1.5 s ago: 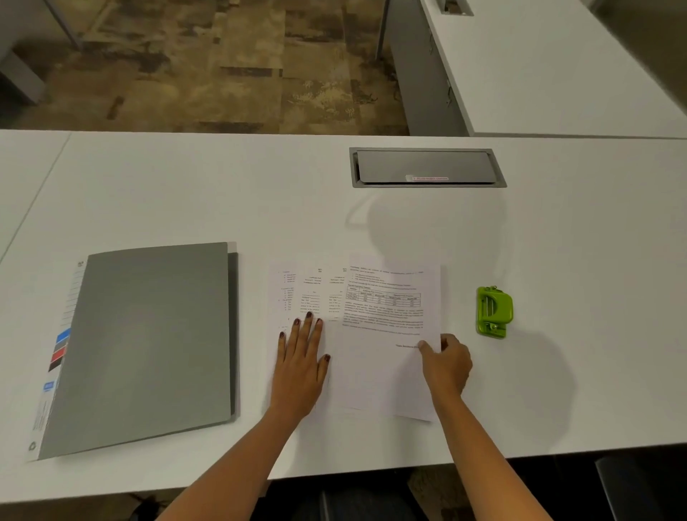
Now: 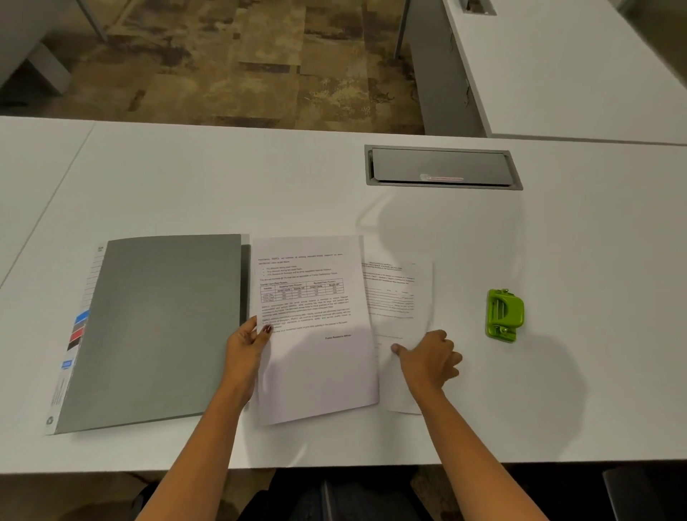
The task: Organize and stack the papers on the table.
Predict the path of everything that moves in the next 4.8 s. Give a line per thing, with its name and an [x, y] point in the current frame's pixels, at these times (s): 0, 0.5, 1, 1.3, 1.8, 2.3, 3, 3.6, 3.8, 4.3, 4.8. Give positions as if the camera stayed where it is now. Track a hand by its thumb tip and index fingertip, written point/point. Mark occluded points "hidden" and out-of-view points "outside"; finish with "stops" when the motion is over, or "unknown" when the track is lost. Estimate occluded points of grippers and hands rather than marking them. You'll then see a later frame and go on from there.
stack of printed papers: [315, 328] [307, 327] [279, 345] [320, 332] [314, 336] [311, 334] [308, 338] [308, 334] [270, 348] [312, 340] [312, 340]
printed form sheet: [401, 317] [425, 300] [339, 318] [320, 329] [314, 336] [311, 334] [308, 338] [308, 334] [270, 348] hidden hidden
printed form sheet: hidden [372, 294] [372, 294] [372, 294] [372, 294] [369, 301] [368, 302] [380, 268] [334, 286] [306, 340] [306, 342]
left hand: [271, 328]/[270, 312] [262, 330]/[262, 316] [259, 325]/[267, 323] [265, 324]/[266, 324] [273, 334]/[267, 323] [272, 334]/[265, 321] [268, 338]/[264, 326] [269, 331]/[266, 321] [258, 326]/[268, 324] [265, 334]/[268, 326] [265, 337]/[262, 325]
right hand: [395, 345]/[431, 342] [469, 296]/[470, 296] [396, 298]/[394, 296] [370, 320]/[369, 318] [396, 327]/[408, 320] [376, 332]/[395, 332] [381, 332]/[398, 326] [440, 251]/[439, 249] [404, 269]/[393, 261] [359, 313]/[353, 310] [365, 314]/[379, 310]

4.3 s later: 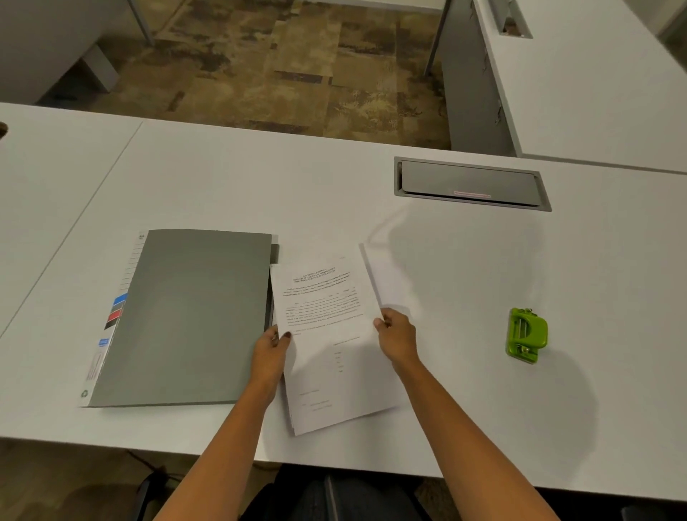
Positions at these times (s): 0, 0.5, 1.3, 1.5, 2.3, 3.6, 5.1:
stack of printed papers: [333, 342] [332, 342] [337, 339] [334, 341] [338, 339] [367, 269] [365, 279]
sheet with printed list: [395, 290] [393, 295] [418, 285] [398, 269] [338, 339] hidden hidden
left hand: [288, 332]/[290, 324] [288, 335]/[285, 323] [292, 329]/[288, 319] [290, 326]/[292, 320] [297, 326]/[293, 315] [317, 275]/[311, 259] [300, 281]/[297, 268]
right hand: [380, 319]/[375, 316] [386, 321]/[400, 319] [460, 262]/[462, 259] [448, 239]/[453, 236] [387, 313]/[390, 301] [402, 285]/[410, 272] [420, 304]/[429, 287]

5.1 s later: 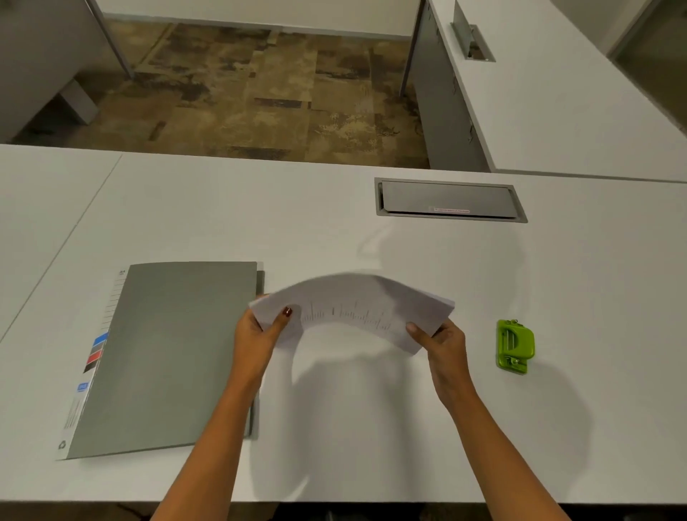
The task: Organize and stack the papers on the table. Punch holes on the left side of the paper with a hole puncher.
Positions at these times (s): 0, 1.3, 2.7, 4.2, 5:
stack of printed papers: [352, 303] [355, 316] [354, 306] [347, 294] [353, 294]
green hole punch: [514, 345] [514, 345] [505, 352] [399, 347] [397, 344]
left hand: [287, 309]/[283, 296] [295, 323]/[294, 311] [315, 330]/[306, 319] stops
right hand: [407, 325]/[415, 306] [418, 318]/[421, 307] [500, 339]/[509, 352] [398, 343]/[402, 329] [396, 340]/[397, 325]

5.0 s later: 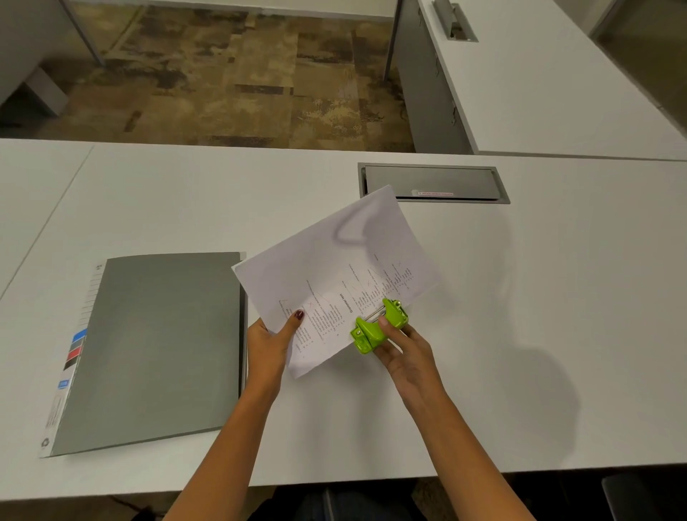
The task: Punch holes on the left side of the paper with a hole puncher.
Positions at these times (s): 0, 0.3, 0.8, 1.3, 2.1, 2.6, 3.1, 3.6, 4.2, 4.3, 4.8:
stack of printed papers: [336, 279] [336, 279] [333, 279] [332, 278] [332, 277] [335, 282] [330, 284] [335, 293] [355, 317] [352, 327] [356, 321]
green hole punch: [379, 327] [381, 325] [380, 324] [374, 326] [374, 327] [373, 331] [434, 337] [459, 339] stops
left hand: [299, 314]/[288, 302] [300, 317]/[290, 304] [298, 317]/[289, 303] [298, 316]/[288, 303] [298, 317]/[288, 304] [301, 317]/[289, 306] [296, 318]/[286, 307] [298, 323]/[286, 311] [305, 321]/[303, 310] [306, 320]/[308, 309] [283, 286]/[279, 266]
right hand: [380, 323]/[381, 308] [384, 321]/[382, 308] [382, 322]/[380, 305] [377, 323]/[374, 307] [373, 330]/[374, 314] [377, 330]/[373, 317] [434, 332]/[436, 324] [456, 329]/[468, 329] [414, 277]/[421, 246] [391, 282]/[395, 247] [397, 299]/[397, 304]

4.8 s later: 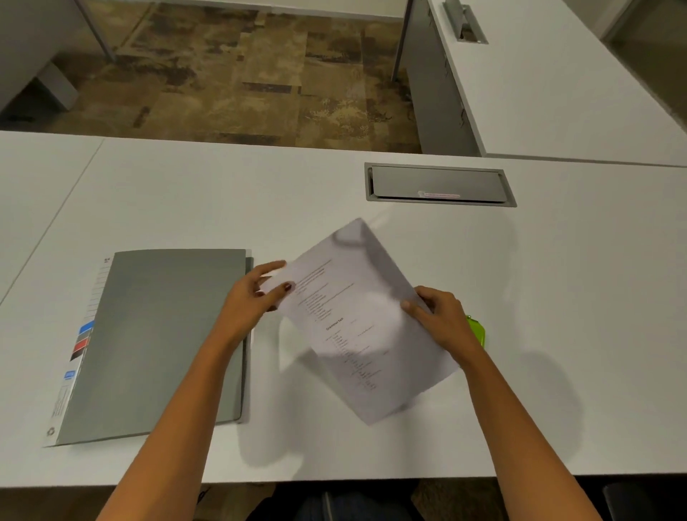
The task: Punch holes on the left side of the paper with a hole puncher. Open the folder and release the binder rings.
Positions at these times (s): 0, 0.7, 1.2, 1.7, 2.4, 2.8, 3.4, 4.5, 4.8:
stack of printed papers: [360, 320] [367, 334] [367, 341] [372, 322] stops
grey ring binder folder: [160, 341] [160, 341] [160, 341] [160, 341] [167, 339] [157, 334] [149, 340] [180, 329] [182, 329]
left hand: [288, 283]/[284, 264] [310, 329]/[313, 328] [314, 331]/[313, 331] [288, 337]/[284, 318] [160, 433]/[174, 365] [200, 410]/[189, 363] [45, 396]/[51, 361] [77, 400]/[115, 381] [149, 368]/[145, 343]
right hand: [402, 299]/[401, 304] [406, 327]/[407, 332] [408, 338]/[418, 330] [341, 334]/[346, 317] [254, 371]/[244, 356] [249, 356]/[230, 340] [219, 357]/[196, 343] [232, 366]/[212, 338] [232, 367]/[212, 338]

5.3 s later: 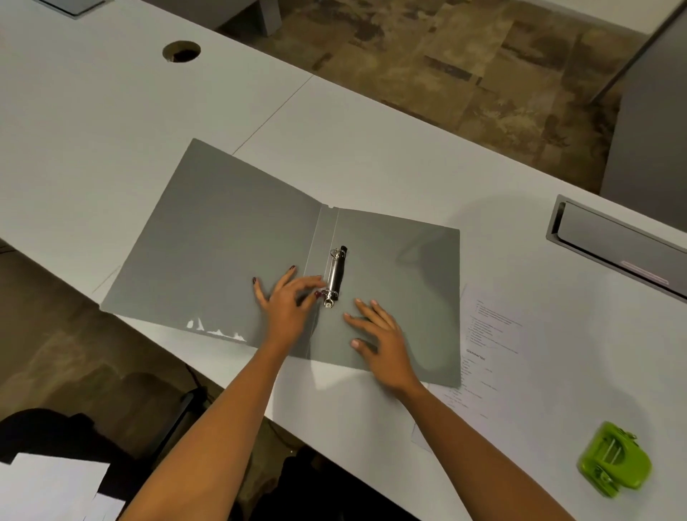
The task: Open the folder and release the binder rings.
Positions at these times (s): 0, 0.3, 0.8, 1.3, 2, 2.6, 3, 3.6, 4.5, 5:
right hand: [353, 336]/[346, 311] [349, 303]/[347, 293] [336, 285]/[336, 284] [337, 277]/[339, 279] [336, 278]/[344, 280] [337, 275]/[341, 276] [332, 265]/[343, 274] [332, 263]/[343, 267] [325, 266]/[327, 265] [330, 288]/[328, 286]

